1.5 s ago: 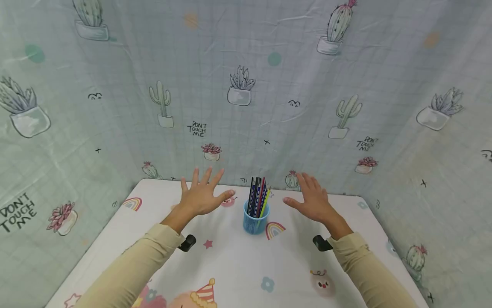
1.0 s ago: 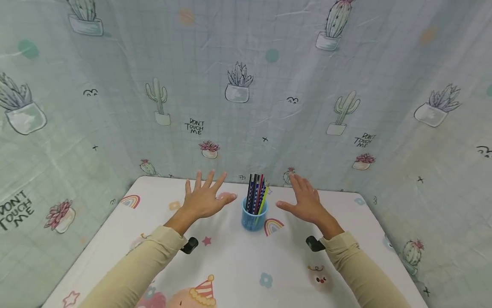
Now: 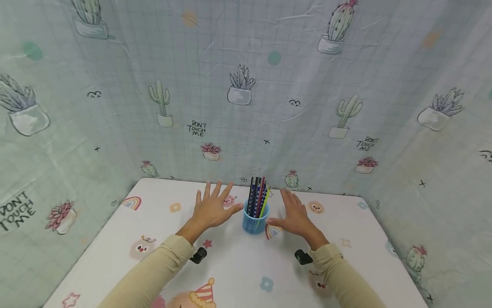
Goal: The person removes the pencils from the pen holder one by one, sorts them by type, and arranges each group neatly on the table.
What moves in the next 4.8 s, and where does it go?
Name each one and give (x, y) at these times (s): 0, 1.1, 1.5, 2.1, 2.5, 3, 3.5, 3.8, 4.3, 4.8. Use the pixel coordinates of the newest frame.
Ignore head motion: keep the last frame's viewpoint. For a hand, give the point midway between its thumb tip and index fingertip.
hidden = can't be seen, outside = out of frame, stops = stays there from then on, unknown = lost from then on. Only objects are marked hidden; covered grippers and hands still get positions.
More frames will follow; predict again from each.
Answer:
black pencil with white tip: (250, 200) (250, 200) (250, 200) (250, 200) (250, 197) (247, 189) (245, 177) (241, 174) (229, 172) (212, 175)
left hand: (235, 195) (243, 187) (248, 187) (251, 190) (249, 187) (247, 178) (243, 167) (239, 163) (226, 161) (210, 163)
right hand: (273, 206) (259, 211) (255, 213) stops

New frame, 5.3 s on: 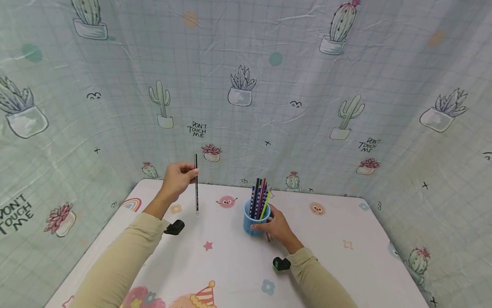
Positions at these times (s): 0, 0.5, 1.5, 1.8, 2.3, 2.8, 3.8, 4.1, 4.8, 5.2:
black pencil with white tip: (197, 184) (185, 192) (174, 209) (173, 212) (171, 220) (168, 225) (164, 231) stops
left hand: (195, 170) (184, 177) (176, 195) (176, 198) (174, 205) (172, 211) (168, 219) stops

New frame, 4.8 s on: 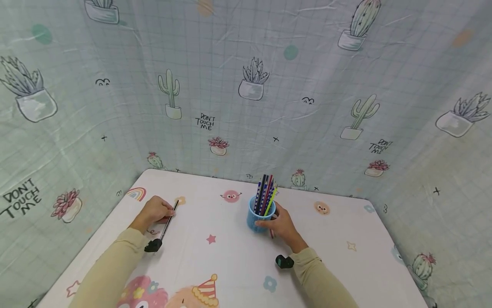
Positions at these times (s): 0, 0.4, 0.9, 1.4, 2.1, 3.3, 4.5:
left hand: (171, 214) (170, 215) (169, 211) (188, 202) (217, 198) (252, 201) (261, 205)
right hand: (259, 212) (259, 211) (260, 211) (259, 212) (259, 212) (259, 211) (272, 207)

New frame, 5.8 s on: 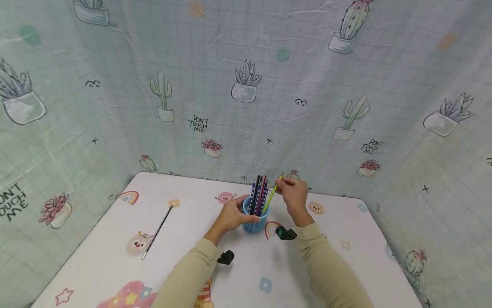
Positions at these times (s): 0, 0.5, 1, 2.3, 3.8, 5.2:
neon yellow pencil: (272, 194) (289, 183) (302, 184) (301, 208) (294, 231) (291, 240)
right hand: (276, 179) (293, 165) (302, 163) (296, 187) (288, 210) (283, 222)

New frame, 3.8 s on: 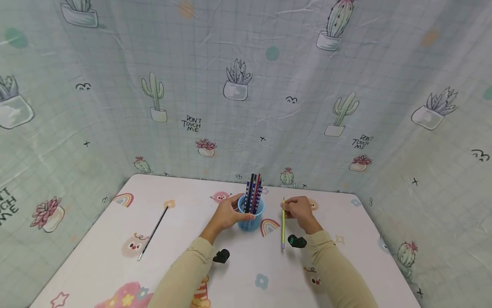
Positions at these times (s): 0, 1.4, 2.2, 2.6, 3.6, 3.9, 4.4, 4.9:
neon yellow pencil: (284, 224) (280, 233) (279, 242) stops
left hand: (248, 205) (248, 205) (248, 205) (249, 205) (248, 205) (244, 195) (247, 180) (253, 178)
right hand: (281, 205) (277, 218) (274, 213) (260, 209) (248, 211) stops

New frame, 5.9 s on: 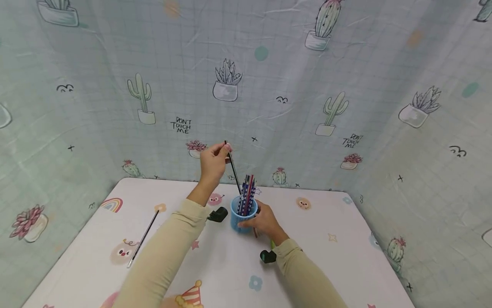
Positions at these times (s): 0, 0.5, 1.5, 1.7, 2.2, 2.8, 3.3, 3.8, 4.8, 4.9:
black pencil with white tip: (233, 168) (204, 181) (158, 222) (155, 227) (150, 235) (146, 238) (146, 237) (147, 237) (151, 234) hidden
left hand: (228, 145) (208, 153) (169, 194) (166, 198) (162, 207) (160, 213) (158, 213) (156, 216) (182, 200) (189, 199)

